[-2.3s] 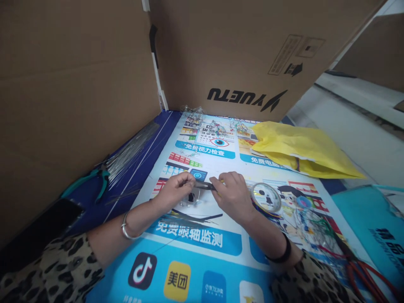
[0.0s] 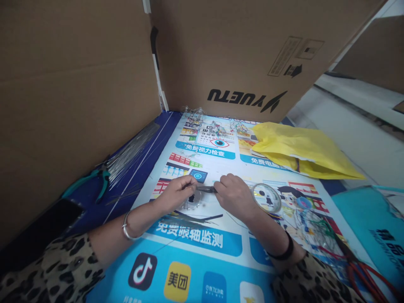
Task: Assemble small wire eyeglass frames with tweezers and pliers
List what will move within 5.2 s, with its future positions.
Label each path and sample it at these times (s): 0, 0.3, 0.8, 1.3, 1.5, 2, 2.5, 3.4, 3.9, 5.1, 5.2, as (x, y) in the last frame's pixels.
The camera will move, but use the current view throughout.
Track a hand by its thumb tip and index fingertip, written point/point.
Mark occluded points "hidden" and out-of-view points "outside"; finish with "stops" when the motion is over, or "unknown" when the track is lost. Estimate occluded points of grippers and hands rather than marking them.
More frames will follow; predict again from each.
small silver wire frame: (194, 196) (195, 196) (194, 196) (194, 196) (194, 196) (194, 196) (195, 193) (194, 196) (194, 196) (197, 182) (197, 181)
left hand: (196, 187)/(195, 191) (196, 187)/(195, 192) (195, 187)/(195, 192) (195, 188)/(195, 192) (195, 188)/(196, 191) (195, 188)/(196, 191) (196, 186)/(195, 191) (197, 186)/(198, 190) (197, 185)/(199, 190) (196, 182)/(197, 178) (196, 181)/(196, 174)

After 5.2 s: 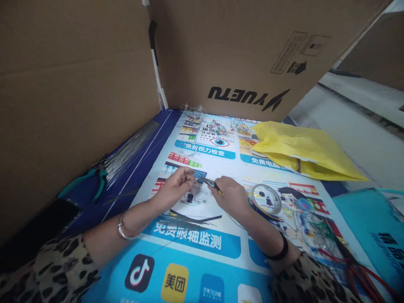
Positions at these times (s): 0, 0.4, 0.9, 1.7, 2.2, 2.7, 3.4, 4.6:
small pliers with yellow-black handles: (213, 184) (216, 181) (217, 181) (217, 182) (217, 183) (217, 182) (216, 183) (247, 186)
small silver wire frame: (196, 182) (194, 178) (193, 178) (194, 179) (193, 180) (192, 180) (194, 181) (187, 175)
left hand: (195, 182)/(195, 175) (191, 180)/(191, 170) (190, 178)/(190, 169) (190, 179)/(191, 170) (190, 178)/(191, 171) (190, 178)/(190, 172) (192, 183)/(193, 176) (187, 174)/(187, 168)
right hand: (211, 187)/(216, 189) (213, 184)/(216, 186) (214, 184)/(216, 186) (214, 185)/(215, 186) (214, 186)/(215, 186) (213, 186)/(214, 185) (212, 187)/(214, 186) (245, 194)/(248, 188)

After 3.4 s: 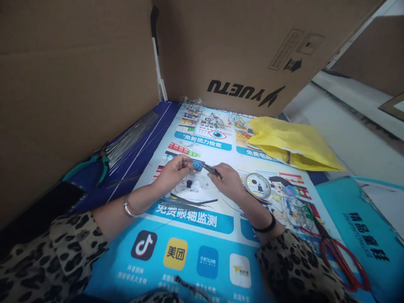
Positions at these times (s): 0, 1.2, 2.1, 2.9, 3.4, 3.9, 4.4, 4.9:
small pliers with yellow-black handles: (213, 171) (242, 173) (230, 218) (230, 214) (216, 208) (221, 204) (227, 153) (217, 143)
small silver wire frame: (193, 168) (187, 163) (193, 190) (193, 185) stops
left hand: (192, 169)/(193, 163) (187, 162)/(187, 157) (188, 205)/(187, 202) (187, 198)/(186, 199) (191, 205)/(192, 206) (187, 201)/(194, 201) (205, 162)/(202, 163) (206, 150)/(204, 150)
right hand: (209, 174)/(211, 174) (240, 179)/(243, 175) (236, 226)/(229, 220) (228, 220)/(227, 217) (211, 215)/(212, 214) (214, 211)/(215, 212) (221, 165)/(220, 164) (217, 150)/(216, 151)

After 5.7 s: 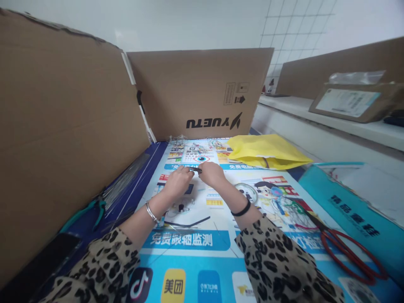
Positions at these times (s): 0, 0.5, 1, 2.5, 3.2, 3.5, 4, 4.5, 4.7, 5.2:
small pliers with yellow-black handles: (197, 170) (196, 171) (198, 172) (201, 170) (200, 169) (200, 170) (205, 175) (200, 178) stops
left hand: (188, 177)/(191, 178) (188, 177)/(189, 179) (186, 177)/(189, 179) (193, 174)/(188, 174) (192, 171)/(192, 172) (191, 172)/(190, 176) (186, 167)/(185, 171) (187, 168)/(186, 174) (189, 169)/(187, 174) (190, 170)/(188, 176)
right hand: (202, 174)/(200, 173) (202, 173)/(200, 173) (200, 175)/(197, 176) (193, 173)/(196, 172) (192, 173)/(195, 171) (192, 174)/(194, 172) (206, 177)/(206, 178) stops

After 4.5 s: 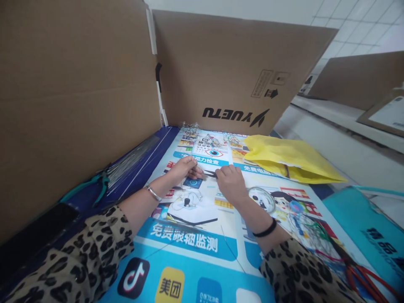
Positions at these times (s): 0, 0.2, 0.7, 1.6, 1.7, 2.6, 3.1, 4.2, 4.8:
small pliers with yellow-black handles: (211, 173) (210, 175) (210, 177) (213, 182) (215, 183) (208, 179) (208, 181) (207, 181) (212, 186)
left hand: (199, 160)/(197, 166) (201, 162)/(198, 167) (202, 164)/(199, 169) (205, 168)/(202, 172) (206, 168)/(204, 172) (203, 168)/(200, 172) (203, 172)/(202, 174) (204, 170)/(203, 173) (205, 181)/(206, 180)
right hand: (218, 175)/(218, 175) (217, 175)/(216, 176) (217, 176)/(216, 177) (217, 184)/(217, 187) (216, 187)/(218, 188) (216, 179)/(215, 180) (215, 179)/(215, 181) (216, 181)/(215, 183) (211, 192)/(212, 193)

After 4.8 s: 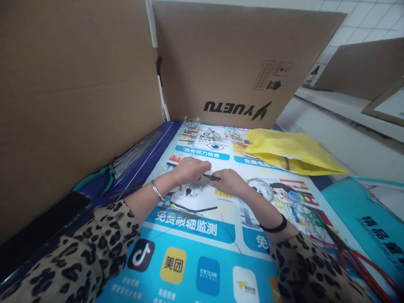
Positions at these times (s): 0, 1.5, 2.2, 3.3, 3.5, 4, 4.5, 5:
small pliers with yellow-black handles: (213, 178) (216, 174) (217, 176) (218, 177) (218, 178) (214, 177) (207, 174) (204, 175)
small silver wire frame: (191, 191) (191, 191) (191, 191) (191, 191) (191, 191) (193, 188) (195, 184) (196, 183)
left hand: (206, 173)/(207, 171) (196, 173)/(195, 176) (183, 177)/(183, 180) (184, 173)/(185, 176) (183, 175)/(184, 177) (188, 177)/(189, 179) (193, 176)/(196, 177) (196, 176)/(196, 178)
right hand: (212, 183)/(213, 184) (217, 176)/(219, 177) (219, 179)/(221, 179) (216, 180)/(217, 180) (216, 179)/(218, 180) (215, 180)/(216, 179) (206, 176)/(208, 179) (203, 177)/(204, 182)

